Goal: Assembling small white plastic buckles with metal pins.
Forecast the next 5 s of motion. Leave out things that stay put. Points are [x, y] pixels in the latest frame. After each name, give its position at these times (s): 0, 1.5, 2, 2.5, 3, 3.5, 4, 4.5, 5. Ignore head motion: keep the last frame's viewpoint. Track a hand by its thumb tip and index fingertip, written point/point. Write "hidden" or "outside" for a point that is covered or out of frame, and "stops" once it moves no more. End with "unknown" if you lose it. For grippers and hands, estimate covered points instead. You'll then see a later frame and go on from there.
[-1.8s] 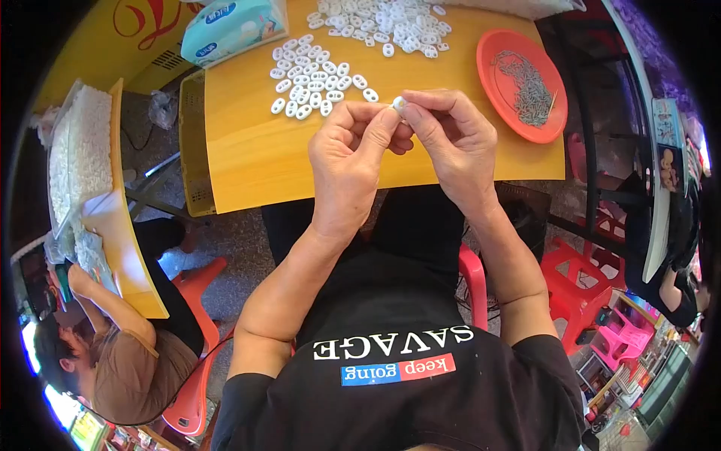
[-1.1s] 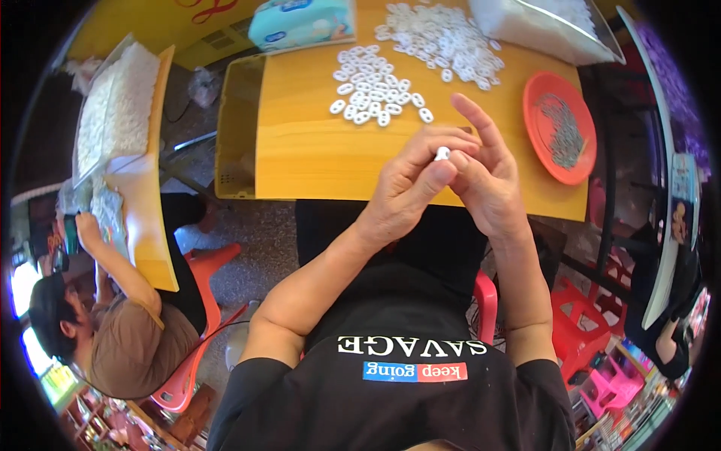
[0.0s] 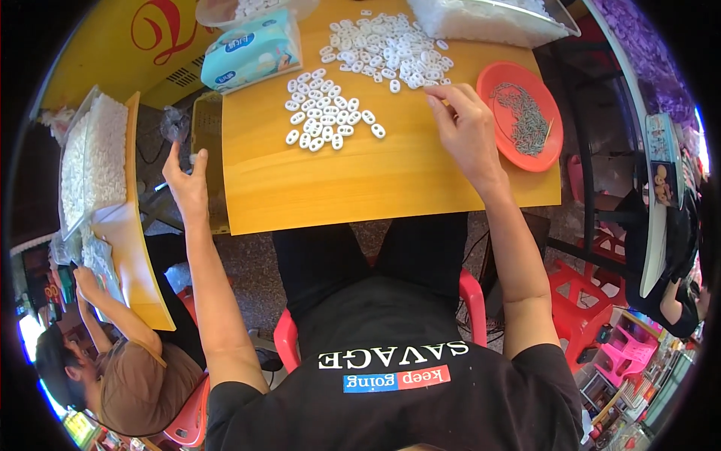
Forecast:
white oval buckle half: hidden [402, 149] [415, 162] [413, 164] [414, 164] [414, 162] [415, 164] [415, 163] [412, 151]
left hand: [196, 153]/[179, 143] [398, 152]/[398, 149] [409, 167]/[410, 159] [406, 168]/[408, 159] [408, 168]/[410, 160] [408, 168]/[410, 160] [409, 168]/[411, 160] [408, 167]/[410, 159] [408, 154]/[407, 150]
right hand: [432, 100]/[431, 93] [414, 156]/[413, 124] [517, 124]/[519, 120] [517, 119]/[520, 114] [513, 119]/[515, 113] [527, 114]/[530, 108] [515, 121]/[516, 116] [508, 120]/[514, 120] [494, 127]/[484, 117]

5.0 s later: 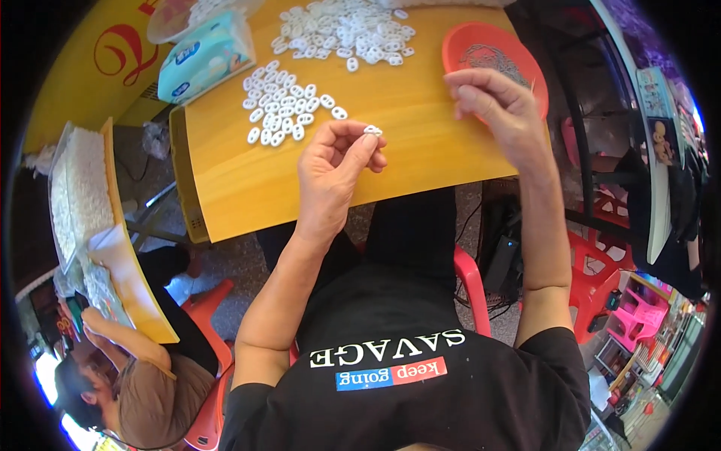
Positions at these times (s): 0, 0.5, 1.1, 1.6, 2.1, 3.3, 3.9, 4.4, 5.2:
white oval buckle half: [373, 131] [365, 138] [365, 138] [363, 136] hidden [367, 134] [369, 136] [366, 143] [330, 156]
small metal pin: hidden [375, 138] [374, 139] [374, 137] [373, 138] [376, 134] [378, 137] [374, 143] [339, 154]
right hand: [462, 91]/[450, 82] [386, 121]/[375, 129] [389, 120]/[378, 128] [386, 122]/[378, 127] [385, 121]/[376, 129] [386, 127]/[385, 126] [384, 130]/[391, 129] [386, 142]/[389, 135] [356, 132]/[360, 123]

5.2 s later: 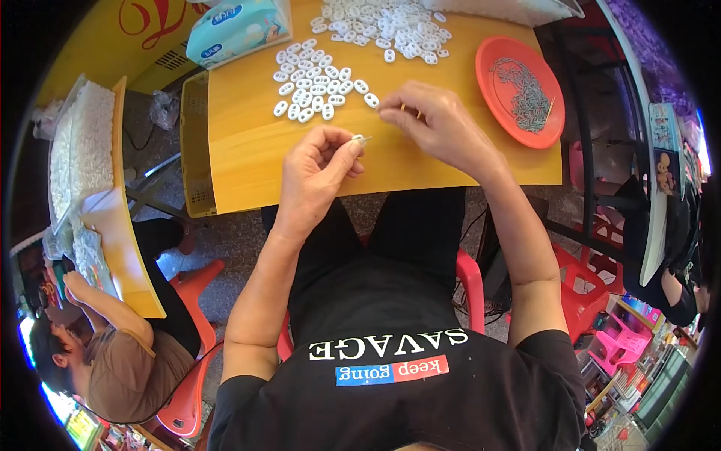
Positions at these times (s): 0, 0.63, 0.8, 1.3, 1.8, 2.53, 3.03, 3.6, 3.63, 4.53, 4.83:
white oval buckle half: [358, 140] [366, 124] [368, 122] [378, 121] [383, 118] [381, 119] [381, 119] [381, 118] [380, 119] [337, 140] [196, 130]
white oval buckle half: [371, 100] [387, 110] [389, 113] [398, 118] [395, 108] [395, 110] [395, 111] [386, 113] [386, 114] [337, 136] [196, 127]
small metal pin: [367, 139] [372, 125] [375, 123] [384, 122] [389, 120] [389, 121] hidden hidden hidden hidden hidden
left hand: [360, 143]/[358, 142] [360, 127]/[361, 123] [364, 127]/[366, 122] [375, 124]/[375, 121] [383, 122]/[379, 124] [382, 121]/[377, 126] [384, 122]/[379, 125] [381, 125]/[379, 123] [380, 127]/[378, 122] [343, 144]/[364, 130] [211, 124]/[205, 110]
right hand: [387, 119]/[392, 112] [397, 106]/[392, 108] [401, 109]/[391, 103] [404, 117]/[403, 110] [414, 107]/[406, 111] unknown

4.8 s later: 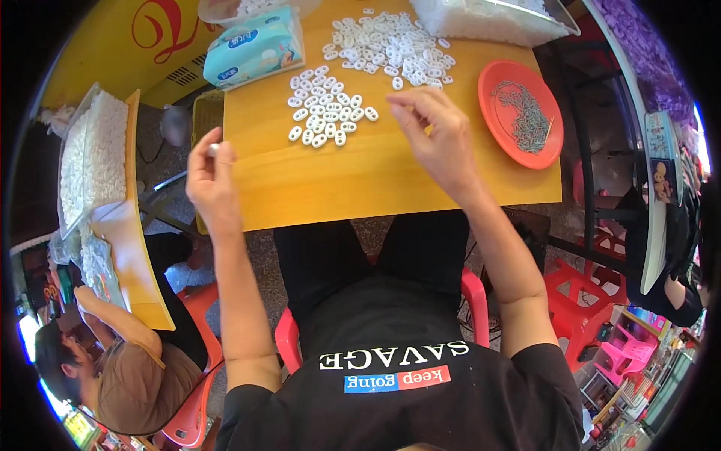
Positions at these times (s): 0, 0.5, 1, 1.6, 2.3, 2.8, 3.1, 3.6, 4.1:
left hand: [227, 145]/[221, 131] [220, 160]/[205, 145] [314, 158]/[313, 139] [350, 157]/[353, 140] [362, 138]/[368, 126] stops
right hand: [395, 109]/[390, 102] [384, 74]/[383, 68] [386, 83]/[388, 80] [380, 75]/[385, 75] [384, 75]/[379, 66] [358, 83]/[356, 78] [374, 81]/[365, 73] [353, 77]/[349, 73] [358, 85]/[363, 81]

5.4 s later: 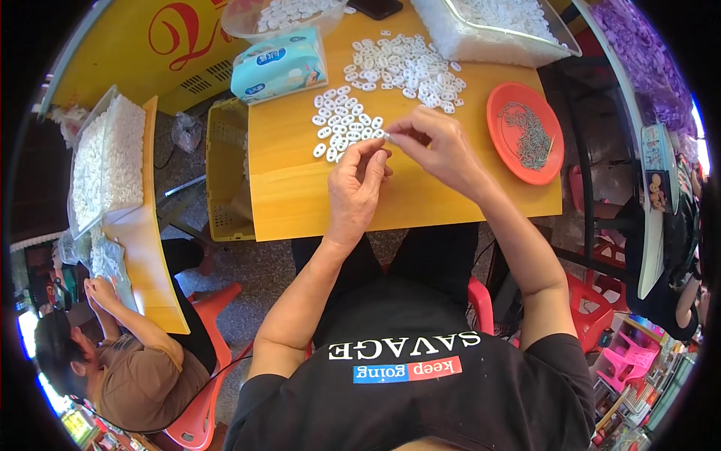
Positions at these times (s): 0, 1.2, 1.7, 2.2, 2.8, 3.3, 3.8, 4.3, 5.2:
white oval buckle half: [383, 135] [406, 169] [407, 172] [408, 173] [410, 159] [422, 160] [420, 160] stops
left hand: [385, 156]/[386, 145] [402, 174]/[404, 166] [403, 177]/[405, 168] [404, 177]/[406, 169] [409, 165]/[409, 158] [419, 165]/[419, 158] [415, 168]/[416, 161] unknown
right hand: [396, 136]/[397, 129] [525, 138]/[526, 133] [516, 131]/[515, 126] [512, 132]/[516, 129] [519, 128]/[512, 117] [444, 153]/[434, 154] [441, 153]/[428, 157] [442, 155]/[431, 157] [428, 155]/[425, 160]

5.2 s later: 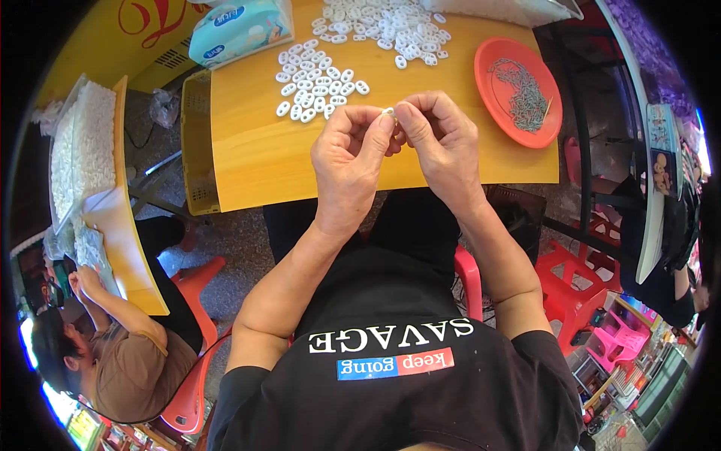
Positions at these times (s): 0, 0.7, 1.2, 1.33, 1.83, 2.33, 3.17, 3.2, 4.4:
white oval buckle half: [388, 112] [382, 111] [388, 117] [390, 120] [382, 117] [365, 124] [366, 122] [366, 121] [385, 108]
small metal pin: [394, 114] [391, 113] [395, 121] [397, 123] [387, 120] [375, 124] [375, 120] [375, 120] [394, 108]
white oval buckle half: [400, 62] [400, 62] [400, 62] [400, 62] [400, 62] [399, 83] [404, 96] [404, 96] [409, 100]
left hand: [389, 118]/[386, 117] [377, 116]/[380, 116] [385, 121]/[385, 122] [388, 123]/[386, 125] [382, 121]/[381, 125] [365, 127]/[365, 129] [361, 124]/[361, 126] [362, 124]/[362, 125] [379, 112]/[380, 113]
right hand: [402, 106]/[399, 112] [404, 116]/[413, 108] [406, 123]/[413, 118] [407, 126]/[413, 122] [398, 119]/[398, 112] [411, 96]/[408, 82] [409, 100]/[416, 94] [409, 100]/[415, 95] [418, 103]/[414, 91]

